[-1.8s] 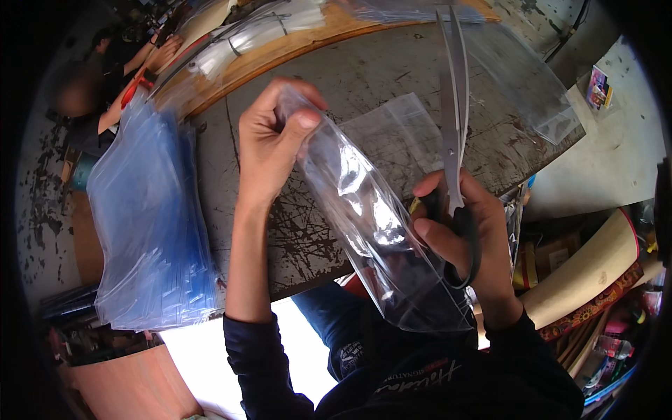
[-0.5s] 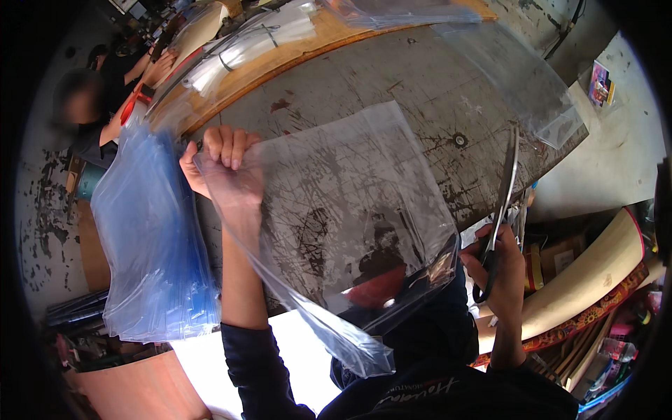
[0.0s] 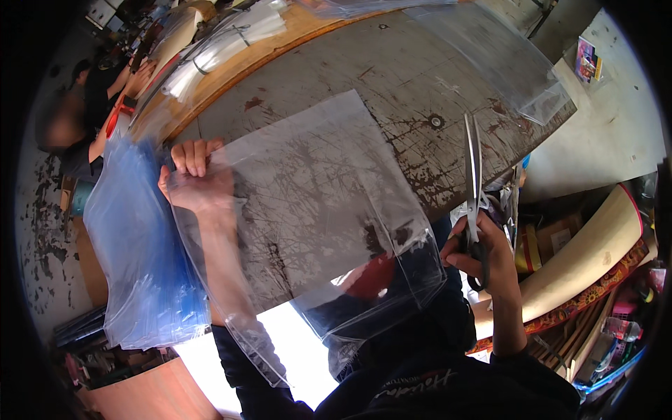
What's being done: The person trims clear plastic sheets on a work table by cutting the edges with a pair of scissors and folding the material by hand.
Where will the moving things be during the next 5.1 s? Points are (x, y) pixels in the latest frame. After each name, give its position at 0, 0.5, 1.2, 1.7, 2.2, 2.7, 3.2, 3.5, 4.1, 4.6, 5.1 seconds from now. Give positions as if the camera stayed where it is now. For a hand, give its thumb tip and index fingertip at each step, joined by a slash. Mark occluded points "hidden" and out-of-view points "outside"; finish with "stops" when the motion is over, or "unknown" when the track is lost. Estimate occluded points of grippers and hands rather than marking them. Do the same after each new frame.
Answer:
large black-handled scissors: (474, 215) (462, 223) (497, 195) (474, 203) (474, 200) (473, 200) (489, 194) (474, 216) (478, 212) (476, 212) (476, 203)
clear plastic sheet: (310, 226) (312, 224) (325, 215) (301, 206) (304, 200) (308, 199) (310, 206) (311, 208) (310, 211) (305, 210) (301, 207)
left hand: (161, 169)/(181, 174) (165, 172)/(183, 175) (221, 168)/(183, 132) (409, 262)/(437, 222) (398, 253)/(405, 242) (382, 243)/(390, 239) (387, 254)/(411, 220) (387, 254)/(423, 214) (393, 243)/(417, 198) (389, 245)/(418, 195) (393, 241)/(419, 197)
right hand: (449, 258)/(455, 230) (438, 261)/(447, 234) (461, 237)/(476, 211) (433, 261)/(449, 223) (432, 252)/(450, 217) (435, 249)/(450, 216) (454, 243)/(468, 210) (444, 272)/(459, 231) (451, 259)/(460, 231) (449, 258)/(459, 231) (451, 244)/(461, 215)

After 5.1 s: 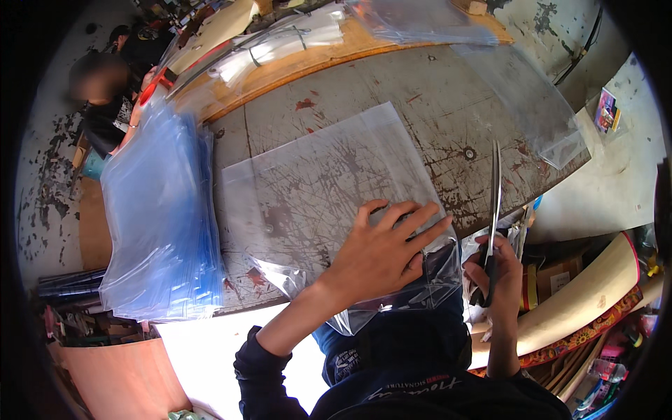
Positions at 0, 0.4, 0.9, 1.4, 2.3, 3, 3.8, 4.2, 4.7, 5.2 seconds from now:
large black-handled scissors: (492, 231) (502, 213) (515, 243) (478, 245) (455, 310) (457, 301) (454, 302) stops
clear plastic sheet: (336, 210) (348, 220) (353, 174) (293, 153) (331, 215) stops
left hand: (416, 255)/(446, 218) (386, 185)/(383, 130) (299, 65)/(291, 48) (393, 231)/(430, 154) (426, 285)/(442, 283) (429, 281)/(435, 286) (428, 282)/(433, 287) (430, 284)/(437, 286) (421, 278)/(435, 275) (422, 277)/(437, 274)
right hand: (465, 266)/(478, 240) (473, 251)/(488, 222) (492, 270)/(503, 249) (466, 280)/(467, 257) (448, 354)/(448, 331) (467, 340)/(452, 317) (458, 354)/(453, 324) (458, 353)/(453, 326) (467, 349)/(458, 323) (457, 348)/(452, 325)

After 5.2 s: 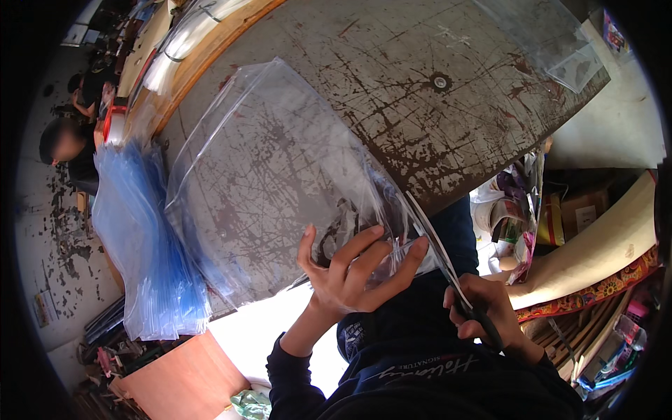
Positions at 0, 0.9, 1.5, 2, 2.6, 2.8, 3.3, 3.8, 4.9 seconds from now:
large black-handled scissors: (448, 271) (478, 241) (474, 93) hidden hidden hidden (464, 95) stops
clear plastic sheet: (289, 191) (291, 192) (285, 199) (214, 289) (39, 242) (55, 277) (131, 235) (135, 223) hidden
left hand: (409, 249)/(422, 250) (399, 254)/(414, 250) (438, 265)/(445, 229) (287, 381)/(205, 403) (103, 320)/(84, 295) (88, 344)/(77, 340) (106, 294)/(117, 282) (129, 286)/(134, 271) (227, 251)/(228, 234)
right hand: (449, 343)/(449, 306) (456, 303)/(469, 264) (493, 135)/(497, 95) (310, 130)/(266, 123) unknown

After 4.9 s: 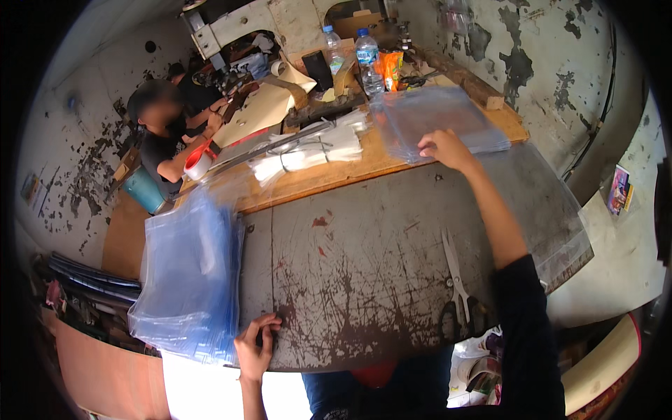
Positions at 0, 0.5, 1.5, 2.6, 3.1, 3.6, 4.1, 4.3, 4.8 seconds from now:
clear plastic sheet: (436, 121) (417, 110) (336, 303) (342, 299) (341, 300) (336, 300) (344, 298) (349, 298) (349, 299)
left hand: (264, 327)/(271, 317) (265, 328)/(271, 320) (288, 343)/(265, 319) (308, 357)/(312, 341) (317, 360)/(322, 345) (333, 366)/(335, 353) (339, 366)/(338, 349) (339, 367)/(338, 349) (330, 383)/(320, 372)
right hand: (423, 153)/(424, 145) (438, 103)/(437, 99) (412, 322)/(424, 299) (435, 296)/(434, 284) (437, 294)/(435, 283) (342, 318)/(321, 288) (331, 336)/(320, 322) (342, 331)/(332, 318) (348, 320)/(336, 311)

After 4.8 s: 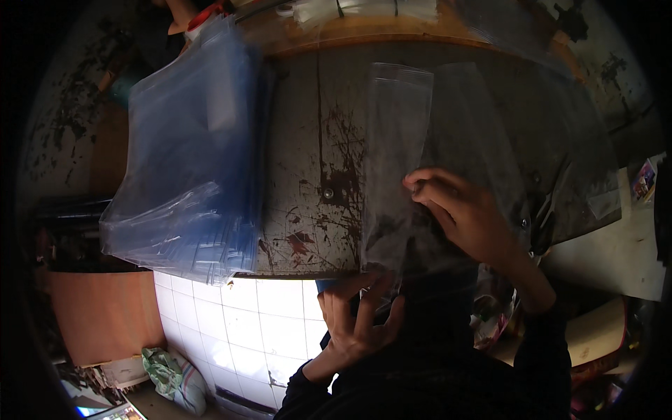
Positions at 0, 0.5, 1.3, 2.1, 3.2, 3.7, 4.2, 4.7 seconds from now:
large black-handled scissors: (547, 205) (547, 205) (547, 205) hidden (557, 210) (551, 222) (493, 312) (481, 304)
clear plastic sheet: (436, 173) (437, 180) (426, 183) (464, 190) (385, 173) (394, 186) (400, 179) (402, 179)
left hand: (390, 295)/(384, 280) (392, 293)/(399, 286) (402, 307)/(416, 298) (359, 321)/(343, 295) (462, 286)/(492, 243) (463, 308)/(467, 258) (460, 313)/(453, 267) (468, 313)/(468, 260)
right hand: (428, 203)/(417, 189) (423, 200)/(413, 186) (416, 205)/(419, 169) (377, 62)/(351, 5) (520, 226)/(529, 218) (535, 252)/(558, 224) (486, 367)/(477, 330) (471, 341)/(457, 317)

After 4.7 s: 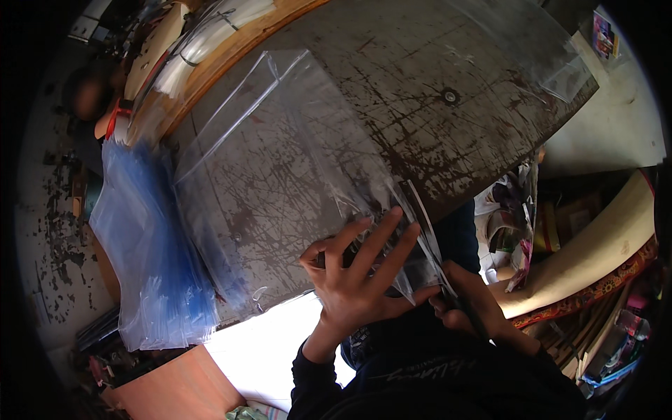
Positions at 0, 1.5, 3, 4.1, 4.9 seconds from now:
large black-handled scissors: (443, 275) (435, 258) (432, 253) (422, 249) (418, 242)
clear plastic sheet: (294, 187) (293, 188) (302, 204) (295, 205) (290, 202)
left hand: (438, 285)/(408, 231) (438, 291)/(399, 220) (417, 261)/(396, 207) (388, 229)/(381, 184) (384, 228)/(382, 185)
right hand: (441, 323)/(431, 291) (432, 297)/(426, 267) (429, 305)/(415, 261) (415, 304)/(416, 268) (409, 297)/(413, 262)

